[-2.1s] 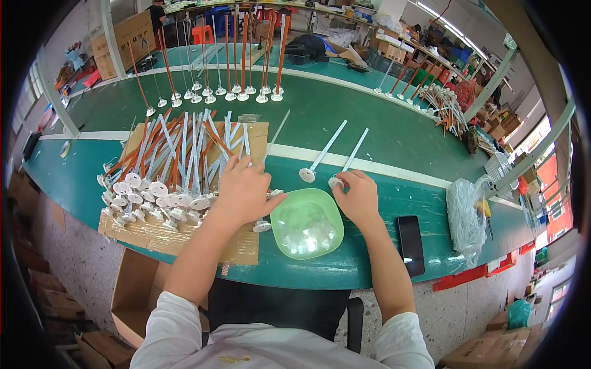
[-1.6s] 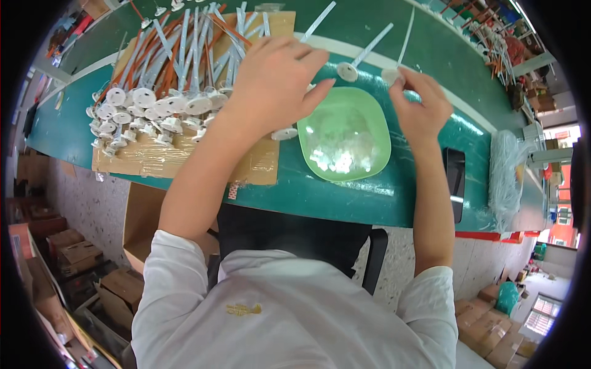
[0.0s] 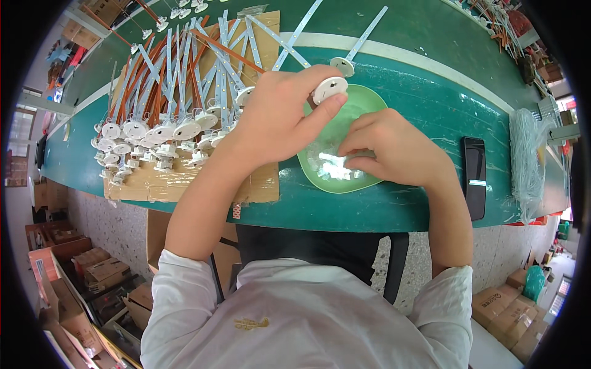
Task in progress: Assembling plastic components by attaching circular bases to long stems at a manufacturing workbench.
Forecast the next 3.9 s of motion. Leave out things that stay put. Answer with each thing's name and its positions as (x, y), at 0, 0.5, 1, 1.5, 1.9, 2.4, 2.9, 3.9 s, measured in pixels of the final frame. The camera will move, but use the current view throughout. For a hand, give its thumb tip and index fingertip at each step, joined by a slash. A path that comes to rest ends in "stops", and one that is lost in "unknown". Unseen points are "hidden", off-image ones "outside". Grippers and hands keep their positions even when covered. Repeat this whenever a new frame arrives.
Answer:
LED strip with round white base: (294, 54) (294, 43) (295, 41) (302, 39) (313, 42) (311, 39) (305, 36) (326, 47)
left hand: (343, 99)/(340, 79) (342, 90)/(337, 67) (351, 106)/(342, 62) (351, 106)/(337, 64) (346, 105)/(341, 65) (342, 96)/(333, 58) (340, 96)/(337, 49) (338, 93)/(356, 59)
right hand: (354, 164)/(351, 152) (348, 122)/(352, 121) (359, 93)/(354, 94) (361, 115)/(351, 97) (357, 107)/(359, 87) (351, 101)/(355, 87) (361, 102)/(358, 93) (357, 94)/(359, 88)

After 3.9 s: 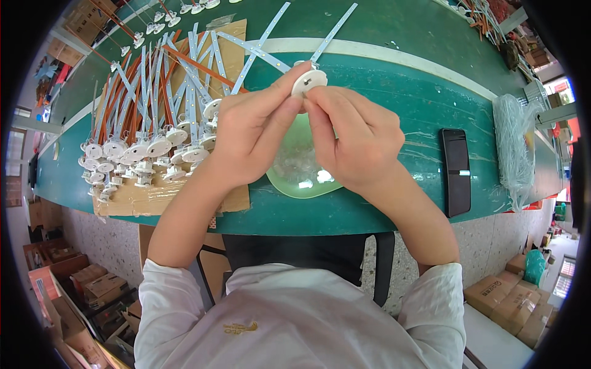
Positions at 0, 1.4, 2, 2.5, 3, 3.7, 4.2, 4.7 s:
LED strip with round white base: (266, 58) (263, 60) (247, 34) (233, 70) (174, 61) stops
LED strip with round white base: (331, 37) (331, 37) (331, 37) (330, 35) (282, 27) (265, 45) (265, 48) (234, 52)
left hand: (297, 99)/(312, 62) (309, 104)/(312, 71) (275, 76)/(281, 47) (235, 70)/(228, 76) (294, 112)/(301, 54) (310, 126)/(320, 89) (309, 123)/(315, 88) (290, 97)/(296, 81)
right hand: (316, 98)/(315, 93) (320, 109)/(314, 97) (348, 77)/(346, 69) (315, 68)/(316, 58) (338, 97)/(328, 79) (318, 118)/(308, 101) (318, 116)/(304, 102) (310, 143)/(304, 131)

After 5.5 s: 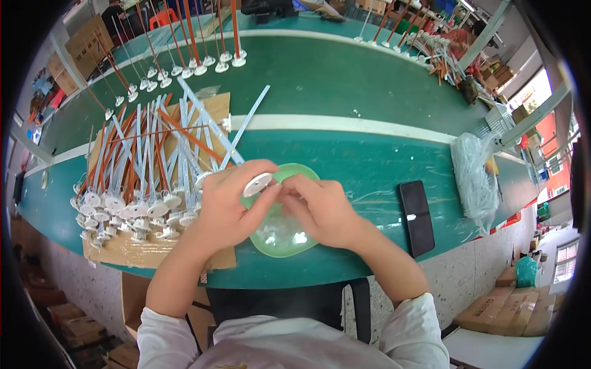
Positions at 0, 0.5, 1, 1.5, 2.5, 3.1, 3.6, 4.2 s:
LED strip with round white base: (220, 135) (222, 131) (215, 134) (229, 152) (242, 145) (238, 140) (242, 139) (200, 98)
left hand: (275, 188)/(276, 170) (282, 191)/(279, 174) (284, 191)/(283, 158) (283, 198)/(291, 144) (282, 192)/(287, 158) (284, 196)/(295, 164) (288, 199)/(301, 170) (252, 190)/(263, 169)
right hand: (287, 201)/(286, 195) (297, 185)/(293, 181) (301, 186)/(302, 183) (299, 191)/(300, 189) (291, 199)/(288, 188) (302, 185)/(300, 175) (301, 190)/(297, 180) (313, 168)/(311, 160)

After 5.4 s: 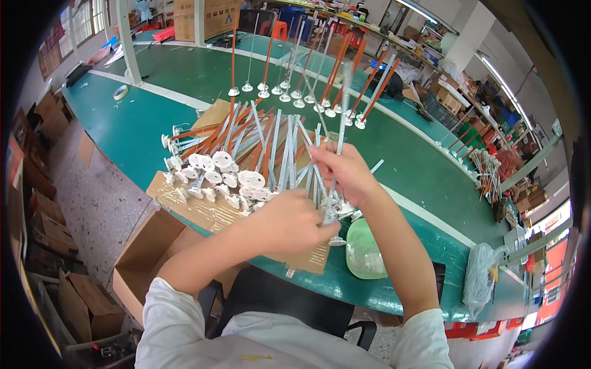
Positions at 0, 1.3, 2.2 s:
bunch of LED strips with white bases: hidden (430, 161) (324, 168)
left hand: (313, 231)/(328, 223) (215, 189)/(217, 190) (223, 191)/(223, 194)
right hand: (323, 138)/(323, 155) (415, 159)/(409, 159) (327, 187)/(339, 184)

